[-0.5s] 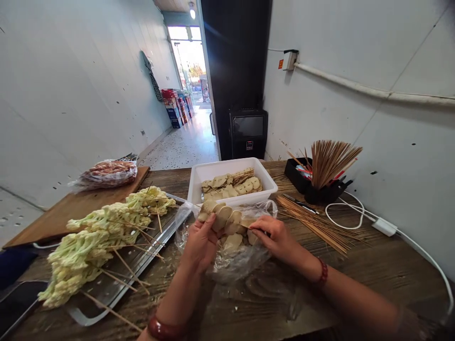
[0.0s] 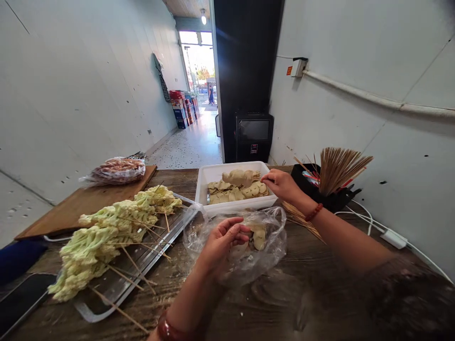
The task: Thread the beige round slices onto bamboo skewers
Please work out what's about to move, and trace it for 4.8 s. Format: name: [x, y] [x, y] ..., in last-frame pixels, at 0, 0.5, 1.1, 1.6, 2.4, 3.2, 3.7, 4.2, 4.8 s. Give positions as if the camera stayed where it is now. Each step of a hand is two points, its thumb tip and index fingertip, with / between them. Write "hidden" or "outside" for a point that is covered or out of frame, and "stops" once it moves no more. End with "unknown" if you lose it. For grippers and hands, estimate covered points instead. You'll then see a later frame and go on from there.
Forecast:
bamboo skewer loaded with beige slices: [240, 178] [234, 194] stops
single bamboo skewer: hidden hidden hidden hidden hidden [304, 210] [266, 218] [250, 227] [262, 224]
left hand: [241, 224]/[243, 221] [240, 223]/[242, 222] [241, 224]/[242, 221] [238, 221]/[240, 218] [234, 219]/[234, 216] [235, 219]/[235, 216] [243, 225]/[242, 222] [247, 230]/[245, 237] [243, 239]/[240, 242]
right hand: [263, 181]/[260, 184] [250, 189]/[247, 193] [250, 190]/[247, 194] unknown

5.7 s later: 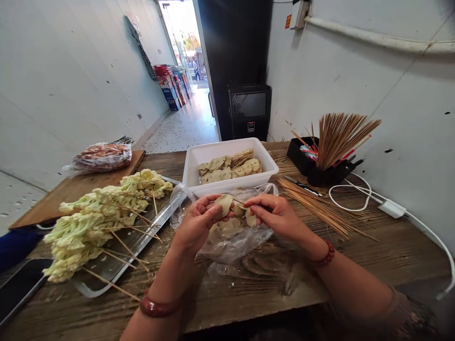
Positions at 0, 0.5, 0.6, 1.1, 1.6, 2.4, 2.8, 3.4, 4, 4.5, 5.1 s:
single bamboo skewer: [245, 206] [241, 216] [239, 216] [233, 215] [233, 214] [236, 214] stops
left hand: [223, 205]/[222, 198] [221, 204]/[219, 197] [221, 204]/[219, 196] [222, 204]/[219, 195] [223, 204]/[220, 194] [228, 207]/[223, 191] [229, 209]/[221, 187] [226, 209]/[220, 188] [228, 211]/[221, 190] [232, 213]/[226, 191] [229, 209]/[223, 189]
right hand: [250, 207]/[243, 208] [245, 218]/[240, 221] [245, 220]/[236, 220] [241, 222]/[228, 216] [242, 222]/[229, 215] [243, 219]/[231, 216] [242, 220]/[231, 218] stops

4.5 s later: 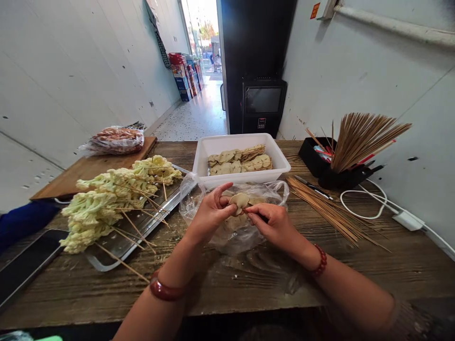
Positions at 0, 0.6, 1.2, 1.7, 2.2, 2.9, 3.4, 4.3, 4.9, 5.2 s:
left hand: [240, 206]/[235, 184] [238, 202]/[232, 182] [237, 201]/[231, 182] [236, 199]/[229, 181] [235, 198]/[226, 180] [234, 197]/[229, 181] [237, 200]/[232, 181] [239, 201]/[231, 179] [233, 193]/[235, 188] [237, 199]/[238, 204]
right hand: [250, 214]/[242, 214] [250, 214]/[242, 214] [250, 213]/[241, 210] [251, 213]/[239, 205] [253, 213]/[237, 203] [251, 212]/[238, 205] [250, 213]/[239, 208] [250, 212]/[243, 214] stops

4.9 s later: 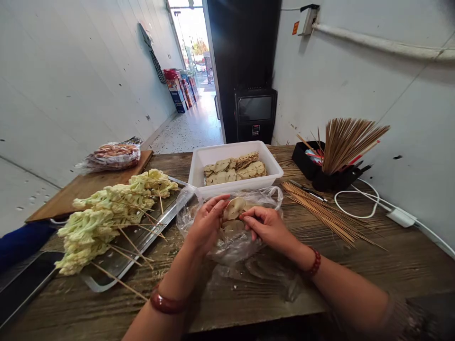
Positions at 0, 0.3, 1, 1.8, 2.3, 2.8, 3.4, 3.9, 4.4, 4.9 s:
single bamboo skewer: [242, 217] [241, 218] [239, 221] [239, 219] [240, 219] [239, 221] [240, 221] [241, 219] [242, 217] [248, 207]
beige round slice: [235, 208] [235, 207] [226, 205] [226, 205] [228, 205] [230, 205] [235, 208] [238, 209] [237, 209] [242, 202]
left hand: [228, 202]/[231, 197] [233, 208]/[234, 213] [228, 204]/[228, 207] [225, 202]/[227, 205] [226, 202]/[228, 205] [232, 208]/[229, 213] [235, 210]/[232, 218] [239, 213]/[235, 220] [230, 203]/[233, 207] [222, 201]/[224, 201]
right hand: [242, 218]/[241, 221] [241, 221]/[237, 222] [243, 223]/[237, 227] [244, 222]/[238, 225] [244, 222]/[238, 225] [243, 223]/[238, 226] [243, 221]/[238, 226] [244, 220]/[242, 229] [244, 220]/[242, 225] [250, 213]/[248, 216]

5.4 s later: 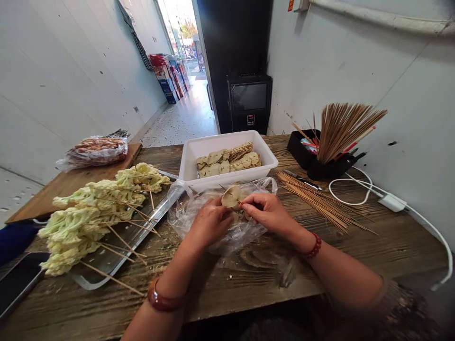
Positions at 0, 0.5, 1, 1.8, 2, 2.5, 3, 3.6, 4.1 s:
single bamboo skewer: [240, 205] [241, 202] [241, 197] [235, 210] [233, 214] stops
beige round slice: [232, 197] [233, 194] [235, 193] [227, 203] [225, 207] stops
beige round slice: hidden hidden [221, 209] [210, 195] stops
left hand: [231, 216]/[237, 214] [235, 218]/[239, 221] [219, 197]/[215, 196] [206, 191]/[202, 189] [204, 190]/[201, 188] [205, 193]/[195, 193] [208, 194]/[196, 194] [213, 193]/[200, 194] [213, 194]/[204, 189]
right hand: [242, 206]/[240, 211] [243, 204]/[240, 209] [244, 202]/[242, 206] [238, 213]/[236, 217] [236, 217]/[234, 222] stops

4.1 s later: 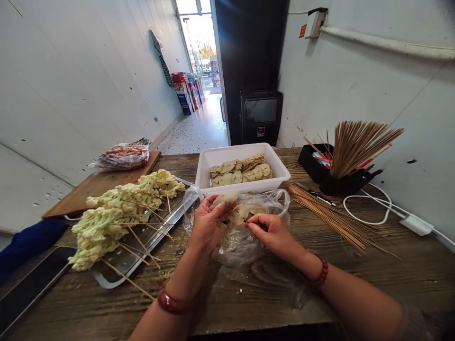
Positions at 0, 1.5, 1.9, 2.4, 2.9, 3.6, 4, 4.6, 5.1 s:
left hand: [228, 202]/[219, 197] [229, 203]/[229, 203] [228, 204]/[227, 204] [231, 205]/[232, 206] [231, 204]/[233, 204] [235, 207]/[236, 211] [229, 200]/[237, 201] [237, 208]/[237, 206] [236, 206]/[238, 204]

